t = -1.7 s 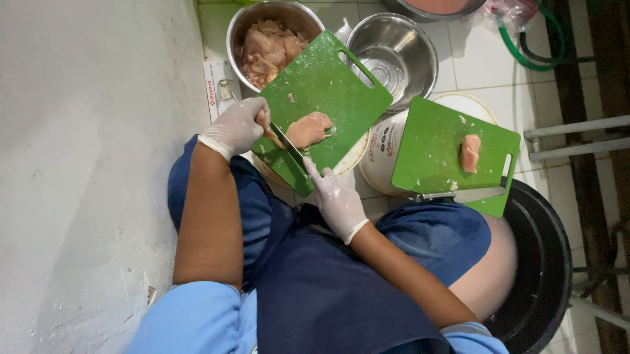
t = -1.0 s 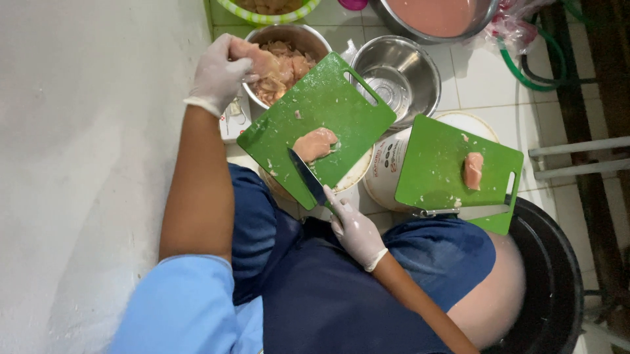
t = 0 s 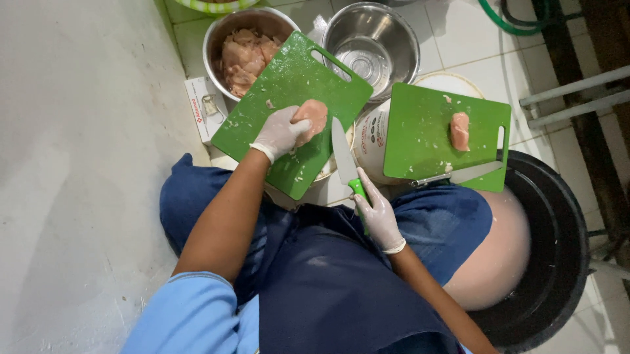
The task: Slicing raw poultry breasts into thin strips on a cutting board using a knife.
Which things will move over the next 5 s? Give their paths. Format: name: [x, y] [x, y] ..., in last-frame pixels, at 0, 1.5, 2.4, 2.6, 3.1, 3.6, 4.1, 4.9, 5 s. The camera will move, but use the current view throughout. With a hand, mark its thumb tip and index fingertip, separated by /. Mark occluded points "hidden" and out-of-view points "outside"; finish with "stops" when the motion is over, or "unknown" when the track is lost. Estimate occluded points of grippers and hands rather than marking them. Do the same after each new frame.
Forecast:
green-handled knife: [348, 167] [525, 183] [513, 173] [507, 168] [474, 157] [396, 157] [414, 131] [342, 151] [340, 153]
thick raw chicken breast piece: [460, 131] [471, 133] [462, 116] [456, 120] [359, 114] [301, 123] stops
green cutting board: [446, 137] [446, 137] [446, 137] [446, 137] [446, 137] [446, 137] [467, 136] [458, 134] [458, 134]
left hand: [309, 123]/[304, 123] [443, 147]/[464, 129] [450, 124]/[449, 116] [457, 127]/[460, 118] [353, 118]/[359, 109] [293, 120]/[299, 112] [295, 124]/[299, 117] [299, 139]/[290, 111] [299, 139]/[291, 112]
right hand: [356, 195]/[360, 166] [514, 206]/[533, 188] [497, 200]/[522, 184] [491, 197]/[517, 180] [457, 183]/[488, 160] [388, 179]/[400, 166] [404, 152]/[420, 139] [349, 174]/[352, 152] [347, 176]/[349, 154]

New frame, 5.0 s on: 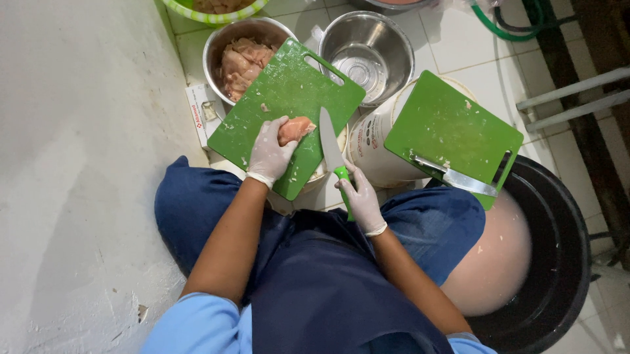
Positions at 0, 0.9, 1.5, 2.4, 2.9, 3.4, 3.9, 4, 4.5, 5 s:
green-handled knife: [335, 157] [329, 165] [329, 164] [339, 155] [340, 152] [337, 146] [328, 126] [331, 140] [324, 126] [323, 128]
thick raw chicken breast piece: [294, 130] [306, 139] [308, 144] [307, 126] stops
left hand: [295, 144]/[287, 118] [309, 148]/[307, 133] [313, 156]/[303, 140] [302, 129]/[297, 118] [300, 124]/[297, 116] [301, 125]/[299, 117] [300, 125]/[297, 117] stops
right hand: [342, 180]/[344, 158] [338, 187]/[340, 167] [338, 187]/[339, 167] [351, 179]/[352, 156] [354, 176]/[353, 154] [352, 170]/[349, 150] [340, 151]/[338, 126] [346, 164]/[343, 142] [337, 150]/[334, 125] [335, 152]/[332, 128]

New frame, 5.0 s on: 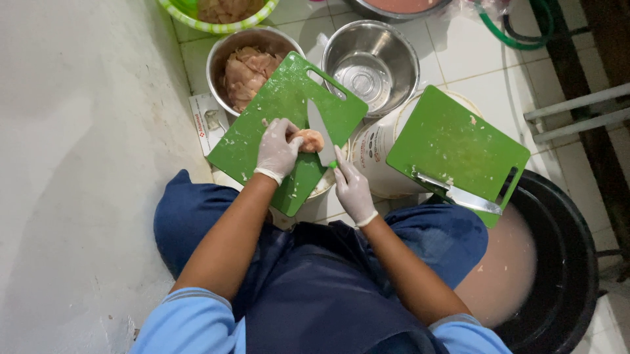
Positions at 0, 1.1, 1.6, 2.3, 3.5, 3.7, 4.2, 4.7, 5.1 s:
green-handled knife: [325, 145] [312, 124] [309, 129] [306, 131] [284, 145] [285, 146] [290, 153] [284, 145] [304, 171]
thick raw chicken breast piece: [309, 141] [306, 135] [304, 132] [302, 128] [282, 135] [284, 137] [286, 137] [284, 137] [298, 128]
left hand: [302, 139]/[295, 134] [299, 137]/[292, 134] [297, 136]/[290, 133] [296, 133]/[289, 130] [278, 134]/[272, 133] [275, 135]/[270, 136] [277, 143]/[270, 134] [274, 142]/[269, 137] [263, 140]/[255, 130]
right hand: [336, 169]/[333, 145] [325, 150]/[323, 127] [321, 154]/[319, 130] [317, 160]/[315, 127] [308, 176]/[295, 146] [309, 178]/[297, 149] [311, 186]/[302, 155] [311, 177]/[297, 148] [328, 204]/[317, 176]

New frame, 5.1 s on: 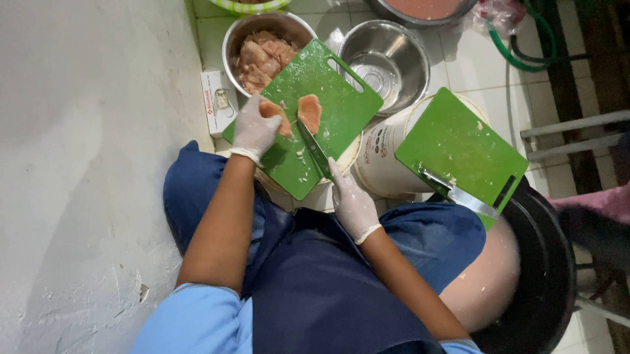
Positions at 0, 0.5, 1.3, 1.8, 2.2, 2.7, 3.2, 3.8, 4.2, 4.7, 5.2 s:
green-handled knife: [316, 153] [335, 164] [354, 165] [344, 151] [340, 138] [336, 135] [333, 134] [327, 129] [325, 152] [319, 126] [310, 130]
thick raw chicken breast piece: [309, 113] [309, 113] [315, 124] [319, 123] [319, 123] [319, 122] [318, 122] [314, 118] [314, 120] [313, 123] [306, 129]
small raw chicken slice: [275, 116] [256, 54] hidden hidden hidden hidden hidden hidden hidden hidden hidden
left hand: [279, 118]/[272, 109] [316, 108]/[301, 94] [309, 136]/[305, 121] [317, 136]/[313, 122] [316, 135]/[314, 122] [318, 135]/[315, 122] [319, 132]/[314, 120] [315, 132]/[309, 120] [313, 129]/[308, 120] [314, 126]/[302, 122] [300, 121]/[293, 117]
right hand: [336, 188]/[329, 159] [344, 199]/[346, 170] [361, 194]/[363, 170] [356, 179]/[356, 157] [352, 162]/[351, 141] [349, 162]/[347, 140] [343, 163]/[344, 139] [333, 157]/[336, 133] [330, 178]/[335, 152] [329, 163]/[327, 133] [324, 168]/[317, 139]

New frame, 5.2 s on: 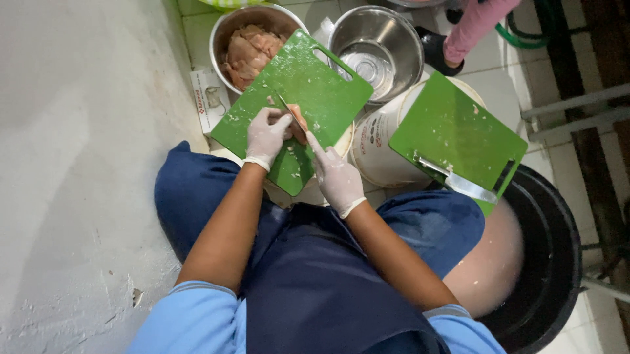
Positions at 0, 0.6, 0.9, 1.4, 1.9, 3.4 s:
green-handled knife: [298, 124] [298, 122] [307, 144] [320, 156] [329, 154] [409, 125]
thick raw chicken breast piece: [296, 123] [298, 123] [297, 123] [297, 125] [301, 123] [259, 51]
left hand: [290, 115]/[282, 112] [293, 121]/[283, 113] [286, 121]/[281, 114] [287, 121]/[283, 118] [298, 119]/[293, 111] [279, 68]/[268, 48]
right hand: [315, 162]/[306, 133] [316, 165]/[309, 136] [322, 178]/[315, 150] [332, 185]/[329, 166] [346, 180]/[342, 156] [419, 160]/[424, 132]

